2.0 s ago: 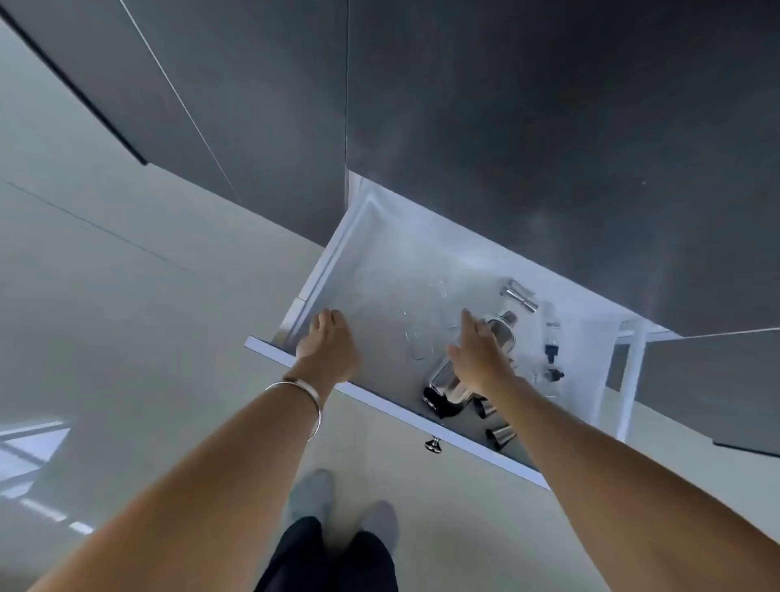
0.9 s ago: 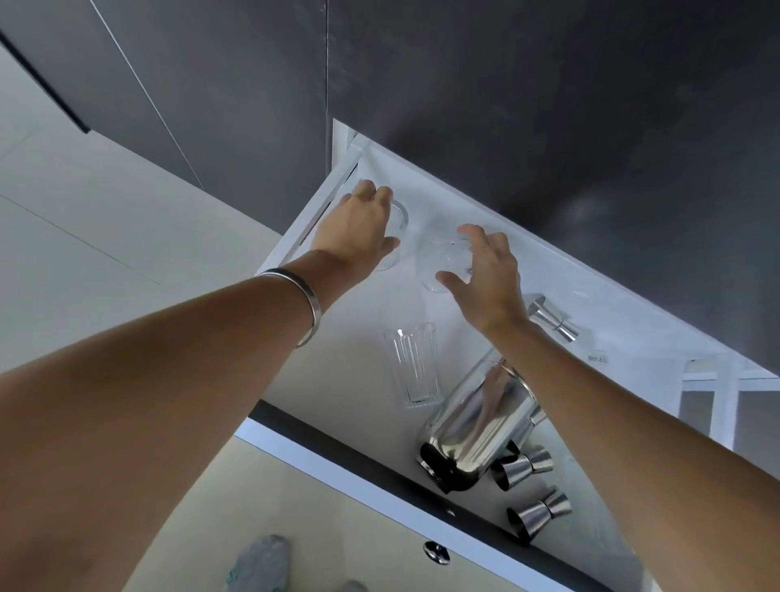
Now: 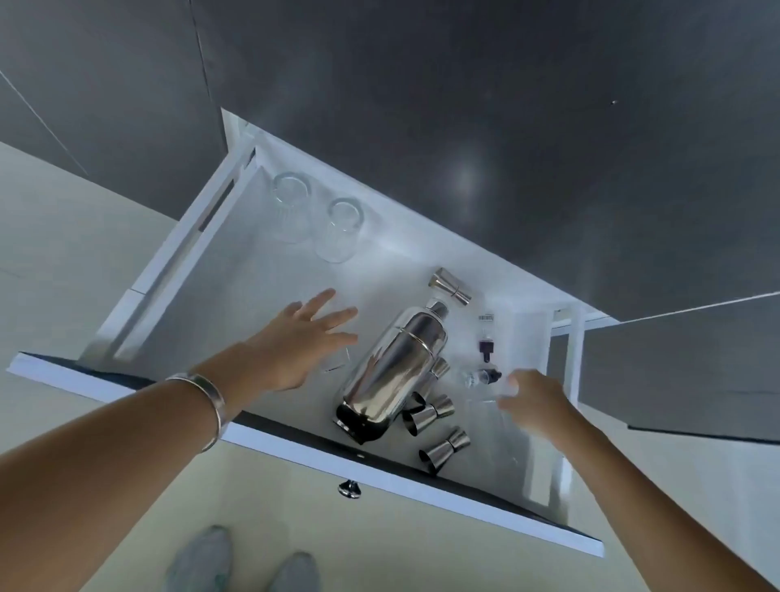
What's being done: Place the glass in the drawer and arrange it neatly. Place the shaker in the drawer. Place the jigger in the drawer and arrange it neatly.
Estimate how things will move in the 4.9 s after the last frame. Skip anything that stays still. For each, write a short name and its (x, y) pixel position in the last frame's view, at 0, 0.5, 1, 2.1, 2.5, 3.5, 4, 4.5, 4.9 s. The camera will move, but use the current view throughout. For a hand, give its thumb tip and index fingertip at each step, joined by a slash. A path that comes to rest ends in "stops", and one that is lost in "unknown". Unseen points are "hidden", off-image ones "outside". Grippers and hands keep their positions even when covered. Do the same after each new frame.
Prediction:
clear ribbed glass: (331, 350) (313, 357) (285, 268) (276, 249) stops
clear glass with sticker: (490, 421) (485, 410) (392, 273) (326, 267) stops
steel cocktail shaker: (392, 370) (392, 370) (392, 370) (370, 338) (299, 363) (252, 375) stops
steel jigger: (430, 378) (430, 378) (430, 378) (430, 378) (430, 378) (430, 378) (402, 331) (407, 283) (407, 271)
steel jigger: (428, 415) (428, 415) (428, 415) (428, 415) (428, 415) (428, 415) (428, 415) (428, 415) (440, 339)
left hand: (298, 346)/(362, 325) (298, 365)/(323, 328) (306, 297)/(285, 255) (372, 381)/(356, 326) (267, 382)/(297, 328) (377, 337)/(358, 339) (392, 328)/(382, 323) (402, 287)/(395, 276) (409, 313)/(403, 294)
right hand: (502, 396)/(507, 385) (465, 423)/(493, 409) (358, 293)/(403, 258) (397, 291)/(397, 282) (348, 347)/(360, 331) (438, 337)/(427, 346) (454, 306)/(463, 300) (441, 298)/(445, 284) (450, 338)/(443, 321)

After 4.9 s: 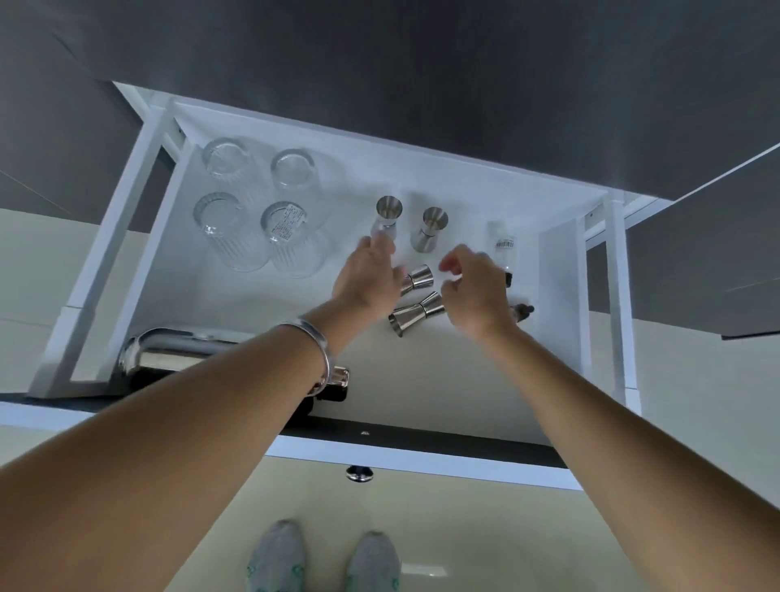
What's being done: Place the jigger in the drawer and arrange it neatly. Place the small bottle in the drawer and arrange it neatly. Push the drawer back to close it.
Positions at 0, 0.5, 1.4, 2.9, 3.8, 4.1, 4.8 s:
steel jigger: (414, 280) (384, 295) (380, 259) (383, 247) stops
steel jigger: (417, 314) (436, 316) (426, 258) stops
small clear bottle with black cap: (503, 258) (503, 258) (503, 258) (500, 294) (519, 251) stops
small clear bottle with black cap: (516, 314) (516, 314) (516, 314) (553, 309) (580, 254) stops
white drawer with dark front: (360, 293) (360, 293) (360, 293) (360, 293) (360, 293) (360, 293) (388, 249)
left hand: (399, 265)/(390, 246) (382, 313)/(375, 299) (361, 283)/(370, 243) (488, 300)/(499, 286) (466, 364)/(459, 311) (278, 450)/(160, 420) (288, 331)/(150, 328)
right hand: (455, 282)/(443, 265) (439, 327)/(440, 312) (449, 287)/(445, 248) (528, 318)/(540, 304) (521, 352)/(544, 323) (479, 462)/(569, 441) (493, 365)/(595, 374)

